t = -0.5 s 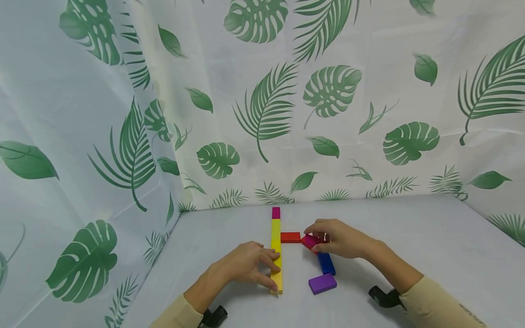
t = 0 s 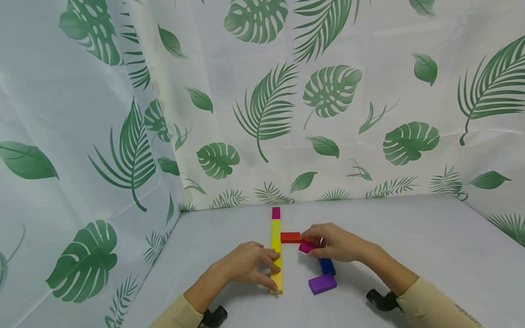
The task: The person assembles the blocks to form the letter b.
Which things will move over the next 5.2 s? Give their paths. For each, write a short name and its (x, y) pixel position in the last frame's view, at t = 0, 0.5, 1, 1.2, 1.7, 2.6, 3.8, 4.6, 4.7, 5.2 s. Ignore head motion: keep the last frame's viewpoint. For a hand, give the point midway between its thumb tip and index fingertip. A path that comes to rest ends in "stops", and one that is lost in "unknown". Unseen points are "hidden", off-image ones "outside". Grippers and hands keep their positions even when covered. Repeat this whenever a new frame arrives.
magenta rectangular block: (308, 248) (304, 257) (299, 263) (299, 266) (296, 269) (295, 274) (295, 280) stops
right hand: (311, 247) (307, 256) (303, 262) (302, 265) (299, 269) (297, 275) (297, 277) stops

